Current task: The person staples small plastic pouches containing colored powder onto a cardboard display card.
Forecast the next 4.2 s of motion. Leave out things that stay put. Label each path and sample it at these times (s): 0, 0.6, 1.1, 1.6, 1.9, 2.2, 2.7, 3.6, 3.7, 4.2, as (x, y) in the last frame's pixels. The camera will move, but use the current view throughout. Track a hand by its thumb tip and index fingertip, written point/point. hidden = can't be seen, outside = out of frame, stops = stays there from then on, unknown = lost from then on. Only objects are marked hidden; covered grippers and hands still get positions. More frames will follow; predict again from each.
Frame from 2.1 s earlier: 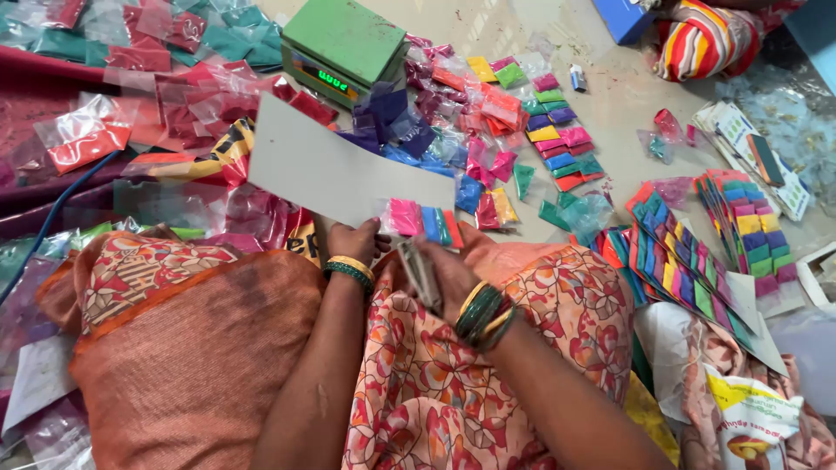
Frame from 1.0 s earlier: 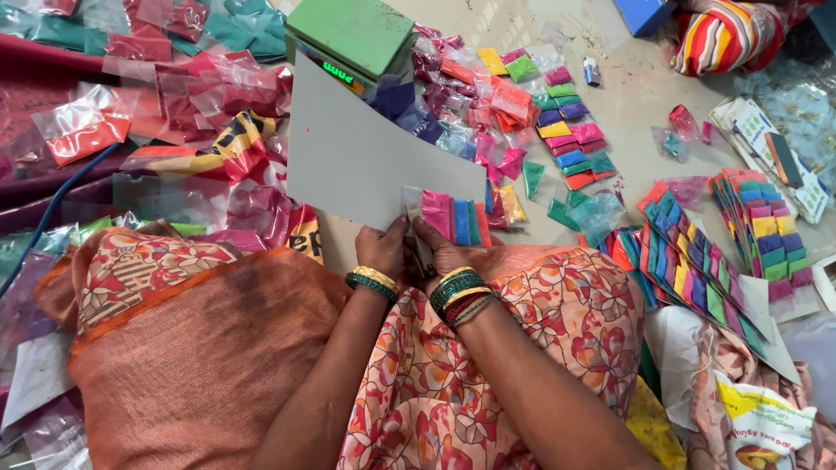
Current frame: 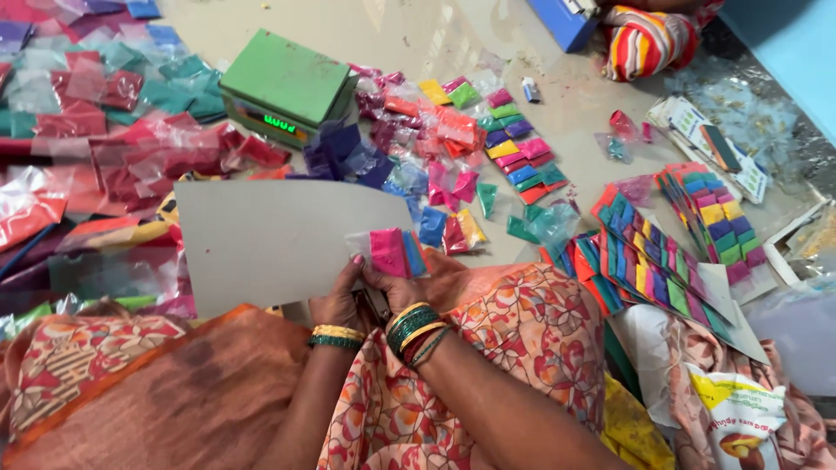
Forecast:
grey cardboard display card with pouches: (290, 244) (305, 239) (303, 242) (324, 239) (291, 232) (267, 252) (278, 248) stops
metal stapler: (371, 302) (377, 299) (374, 299) (365, 283) (342, 306) (341, 296) (352, 287) (340, 289) (340, 284) (340, 279)
left hand: (357, 257)/(349, 254) (362, 258)/(351, 250) (357, 257)/(342, 251) (344, 257)/(349, 264) (315, 252)/(317, 263) (291, 259)/(286, 260) (351, 283)/(352, 270) (298, 275)/(317, 267) (289, 271)/(310, 260) (266, 270)/(295, 257)
right hand: (368, 265)/(360, 261) (376, 260)/(365, 265) (372, 260)/(359, 264) (364, 268)/(352, 287) (341, 283)/(335, 307) (335, 310)/(335, 310) (362, 278)/(352, 274) (371, 272)/(376, 269) (365, 274)/(375, 272) (381, 266)/(385, 256)

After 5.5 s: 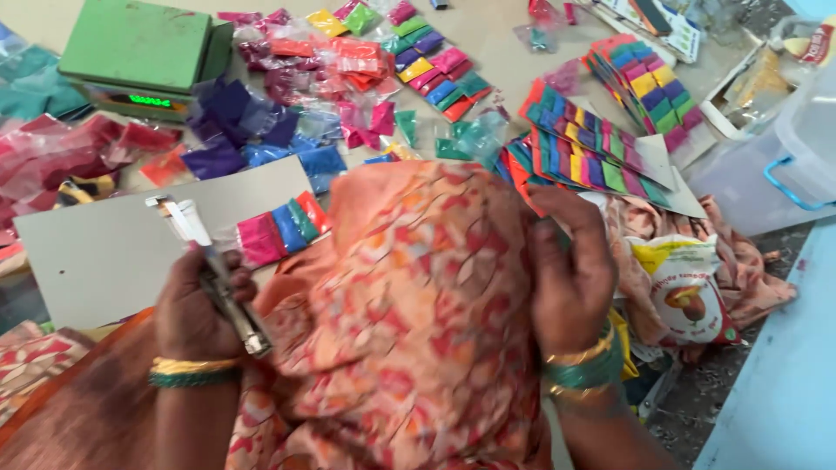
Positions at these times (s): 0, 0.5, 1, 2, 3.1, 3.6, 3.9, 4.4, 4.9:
metal stapler: (216, 281) (178, 285) (142, 289) (251, 281) (277, 248) (270, 247) (266, 247) (258, 246) (195, 273)
small white and blue staple box: outside outside outside outside outside outside outside (519, 107) (361, 72)
yellow cloth: (619, 346) (578, 312) (608, 329) (586, 315) stops
right hand: (530, 223)/(521, 209) (553, 275)/(545, 236) (583, 283)/(582, 262) (481, 235)/(487, 186) (485, 112)/(481, 108) (444, 5)/outside outside (543, 127)/(542, 116) (403, 84)/(382, 56)

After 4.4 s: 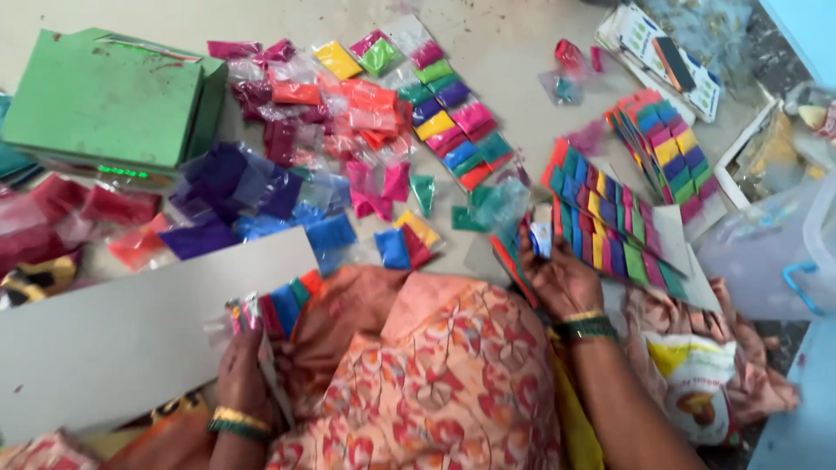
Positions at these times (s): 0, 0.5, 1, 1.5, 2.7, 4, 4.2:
metal stapler: (261, 352) (197, 399) (188, 431) (216, 388) (218, 357) (216, 371) (217, 362)
small white and blue staple box: (539, 238) (421, 244) (270, 267) (342, 340) stops
blue inner tray of staple box: hidden hidden (288, 262) (301, 285) hidden (305, 298) (305, 298)
left hand: (258, 324)/(275, 333) (146, 382)/(173, 367) (139, 399)/(164, 386) (196, 362)/(205, 347) (214, 355)/(228, 345) (203, 362)/(221, 353) (217, 359)/(223, 348)
right hand: (556, 247)/(556, 234) (445, 254)/(423, 218) (284, 275)/(269, 256) (291, 306)/(282, 287) (219, 331)/(191, 314) (255, 279)/(224, 249) (308, 272)/(290, 260)

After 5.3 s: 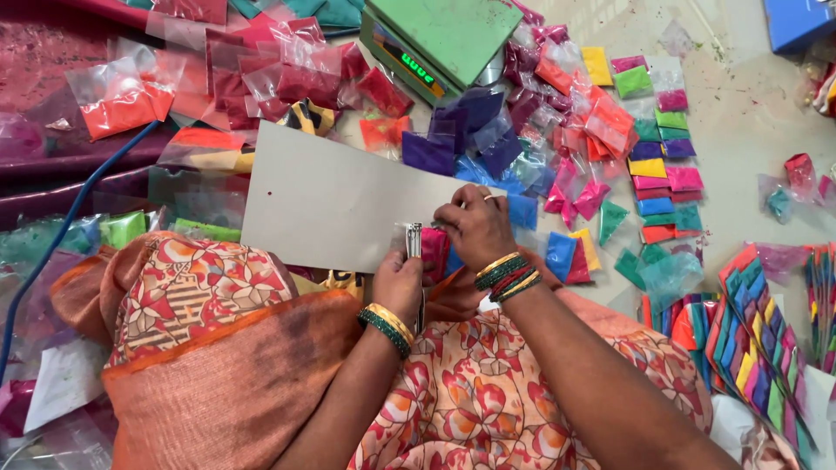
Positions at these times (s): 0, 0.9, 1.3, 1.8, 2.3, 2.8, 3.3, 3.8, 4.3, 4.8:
metal stapler: (415, 268) (414, 262) (415, 263) (422, 263) (423, 261) (422, 266) (420, 265) (421, 263) (420, 243) (414, 226)
strip of staples: (441, 223) (425, 228) (426, 222) (420, 217) (423, 216) (424, 233) (425, 230) (425, 227) (422, 220) hidden
left hand: (418, 259)/(426, 253) (416, 258)/(426, 250) (417, 258)/(429, 246) (424, 253)/(436, 235) (424, 254)/(436, 232) (425, 252)/(439, 235) (428, 242)/(444, 225) (428, 242)/(442, 233) (426, 237)/(441, 229) (418, 235)/(414, 215)
right hand: (445, 224)/(439, 214) (434, 227)/(424, 222) (434, 226)/(424, 216) (434, 234)/(419, 222) (435, 238)/(418, 228) (443, 232)/(421, 228) (442, 227)/(423, 224) (439, 230)/(416, 223) (444, 219)/(428, 209) (425, 218)/(428, 207)

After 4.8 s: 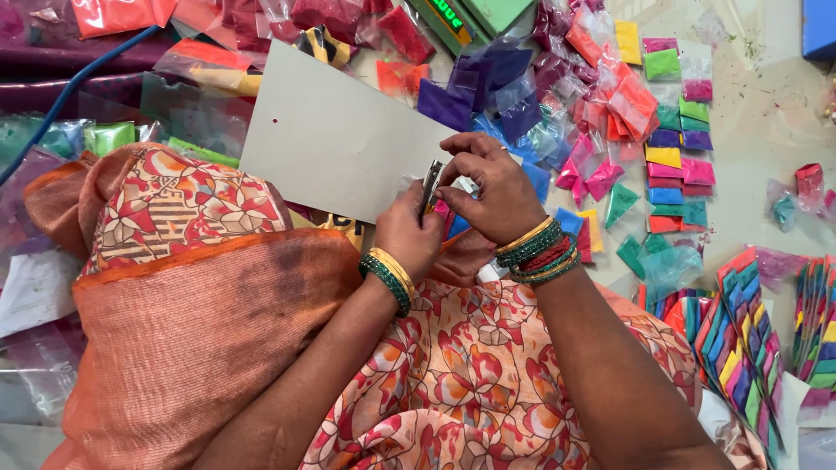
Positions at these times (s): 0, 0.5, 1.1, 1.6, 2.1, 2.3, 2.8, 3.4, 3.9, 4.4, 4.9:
metal stapler: (427, 202) (428, 198) (426, 204) (424, 211) (423, 216) (424, 214) (420, 217) (422, 216) (444, 213) (433, 243) (432, 254)
strip of staples: hidden hidden hidden (469, 191) (488, 169) (496, 160) (465, 193) (441, 197) (516, 162) (451, 212) (445, 224)
left hand: (431, 212)/(429, 190) (432, 213)/(424, 184) (429, 222)/(438, 196) (427, 230)/(438, 218) (426, 233)/(437, 221) (428, 232)/(440, 222) (425, 230)/(432, 226) (426, 234)/(438, 220) (443, 236)/(459, 191) (441, 243)/(461, 217) (444, 244)/(464, 222)
right hand: (443, 195)/(449, 183) (447, 188)/(462, 170) (453, 207)/(439, 191) (508, 171)/(492, 160) (463, 197)/(472, 190) (478, 177)/(480, 163) (465, 190)/(462, 180) (447, 195)/(445, 193) (520, 165)/(515, 145) (470, 206)/(461, 191) (465, 211)/(450, 205)

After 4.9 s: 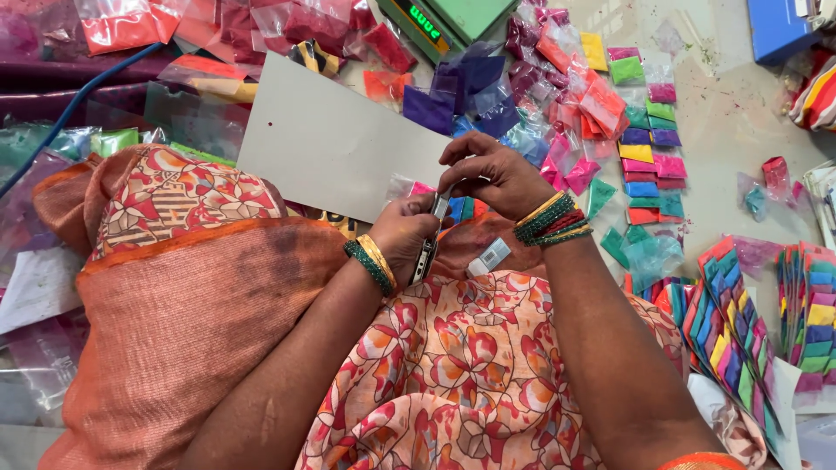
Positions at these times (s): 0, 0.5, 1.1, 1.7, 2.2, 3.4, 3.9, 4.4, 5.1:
metal stapler: (430, 238) (432, 238) (434, 242) (432, 241) (436, 222) (418, 235) (417, 247) (454, 248) (391, 220)
left hand: (440, 227)/(458, 206) (442, 230)/(460, 209) (445, 233)/(464, 210) (446, 230)/(462, 209) (444, 227)/(459, 205) (382, 184)/(403, 185) (385, 189)/(399, 186) (417, 195)/(469, 213) (374, 183)/(392, 197)
right hand: (458, 195)/(443, 188) (459, 196)/(447, 190) (465, 201)/(449, 198) (470, 201)/(448, 198) (469, 182)/(448, 162) (462, 315)/(428, 283) (477, 323)/(441, 297) (459, 260)/(472, 235) (478, 217)/(478, 210)

